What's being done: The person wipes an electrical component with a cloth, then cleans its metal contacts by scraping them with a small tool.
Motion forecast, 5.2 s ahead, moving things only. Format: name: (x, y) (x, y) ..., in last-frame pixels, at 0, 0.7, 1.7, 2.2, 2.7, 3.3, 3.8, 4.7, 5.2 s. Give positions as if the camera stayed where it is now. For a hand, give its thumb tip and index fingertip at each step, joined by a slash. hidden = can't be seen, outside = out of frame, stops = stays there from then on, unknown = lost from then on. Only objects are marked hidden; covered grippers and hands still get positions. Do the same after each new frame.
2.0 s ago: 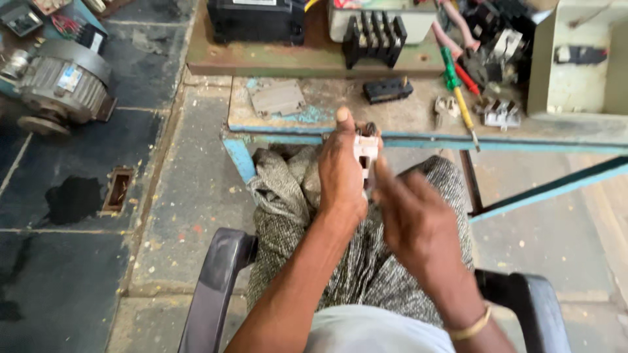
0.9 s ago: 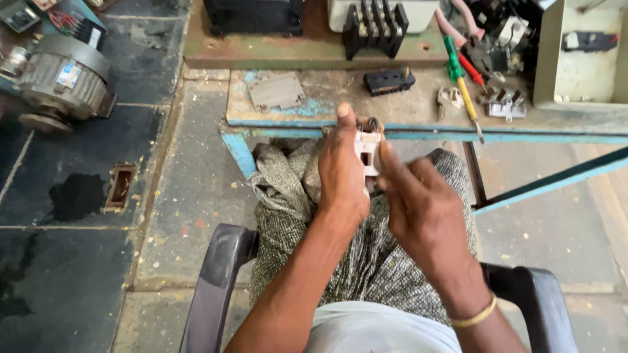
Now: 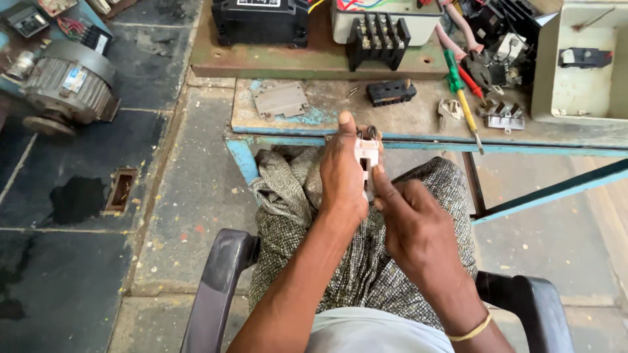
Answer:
white plastic electrical component: (367, 159) (365, 158) (370, 159) (369, 156) (371, 160) (367, 159) (369, 158) (389, 139) (412, 152)
left hand: (341, 119)/(367, 134) (340, 121)/(368, 140) (346, 119)/(370, 138) (343, 120)/(369, 134) (345, 117)/(373, 136) (342, 115)/(372, 135) (346, 117)/(370, 134) (365, 130)/(371, 115) (386, 134)/(410, 133)
right hand: (387, 197)/(376, 163) (388, 193)/(380, 160) (391, 195)/(381, 163) (392, 189)/(383, 158) (386, 192)/(381, 162) (387, 195)/(376, 165) (390, 198)/(377, 167) (427, 169)/(425, 149) (432, 169)/(418, 159)

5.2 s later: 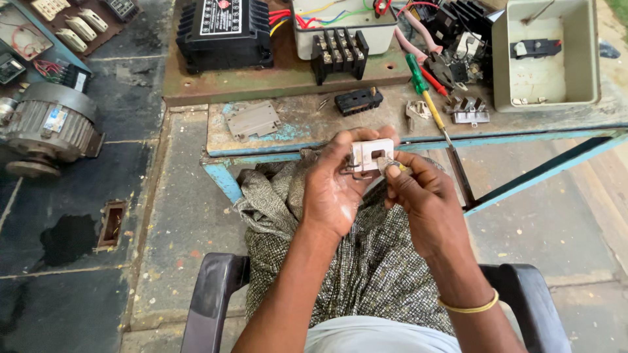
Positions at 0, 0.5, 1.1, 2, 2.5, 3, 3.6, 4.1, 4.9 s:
small flat gray scraping piece: (387, 165) (417, 156) (402, 164) (387, 150) (383, 146) (391, 141) hidden hidden hidden
left hand: (342, 140)/(368, 136) (373, 147)/(386, 124) (369, 152)/(383, 131) (361, 149)/(366, 124) (357, 149)/(361, 125) (366, 151)/(366, 126) (362, 149)/(366, 127) (363, 146)/(364, 123) (342, 152)/(367, 124)
right hand: (393, 169)/(382, 160) (428, 158)/(423, 152) (408, 160)/(407, 153) (388, 157)/(394, 146) (386, 159)/(392, 155) (389, 159)/(397, 162) (386, 159)/(396, 161) (385, 159)/(395, 161) (397, 145)/(404, 145)

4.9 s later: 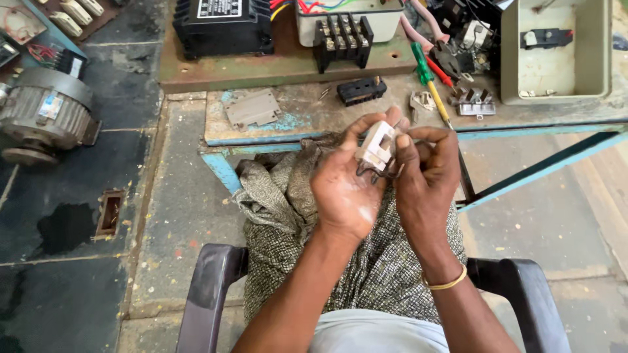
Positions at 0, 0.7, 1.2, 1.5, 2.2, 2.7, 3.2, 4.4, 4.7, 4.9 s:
left hand: (347, 145)/(373, 117) (362, 139)/(364, 126) (363, 140)/(364, 132) (360, 140)/(362, 129) (362, 140)/(368, 131) (366, 140)/(371, 132) (360, 140)/(367, 133) (365, 139)/(368, 131) stops
right hand: (403, 139)/(410, 140) (392, 148)/(397, 150) (390, 146)/(396, 146) (391, 152)/(397, 155) (382, 157)/(390, 159) (384, 156)/(393, 159) (379, 156)/(391, 159) (384, 165)/(396, 168) stops

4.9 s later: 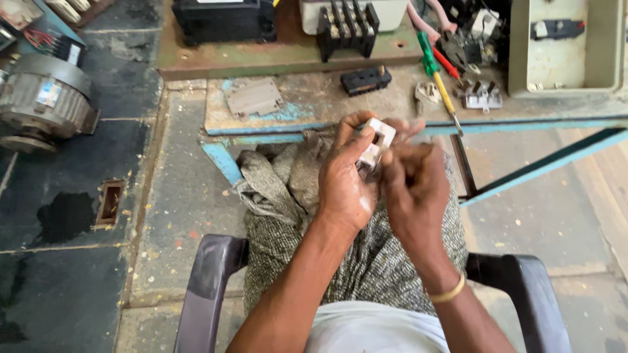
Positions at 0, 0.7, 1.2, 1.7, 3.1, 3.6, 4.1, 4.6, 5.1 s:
white plastic electrical component: (375, 142) (379, 143) (376, 143) (380, 147) (379, 155) (386, 159) stops
small flat gray scraping piece: hidden (389, 142) (383, 144) (396, 135) (408, 149) (405, 136) (426, 135) (407, 143) (405, 148)
left hand: (369, 129)/(374, 117) (370, 128)/(377, 118) (370, 126)/(377, 118) (374, 131)/(377, 119) (372, 135)/(388, 128) (378, 139)/(393, 132) (383, 141)/(395, 134) (387, 142)/(393, 131) (390, 146)/(396, 133)
right hand: (391, 155)/(401, 158) (395, 149)/(407, 153) (389, 150)/(402, 154) (395, 144)/(408, 147) (416, 158)/(419, 140) (419, 147)/(420, 144) (435, 141)/(437, 139) (407, 153)/(418, 132) (407, 147)/(420, 143)

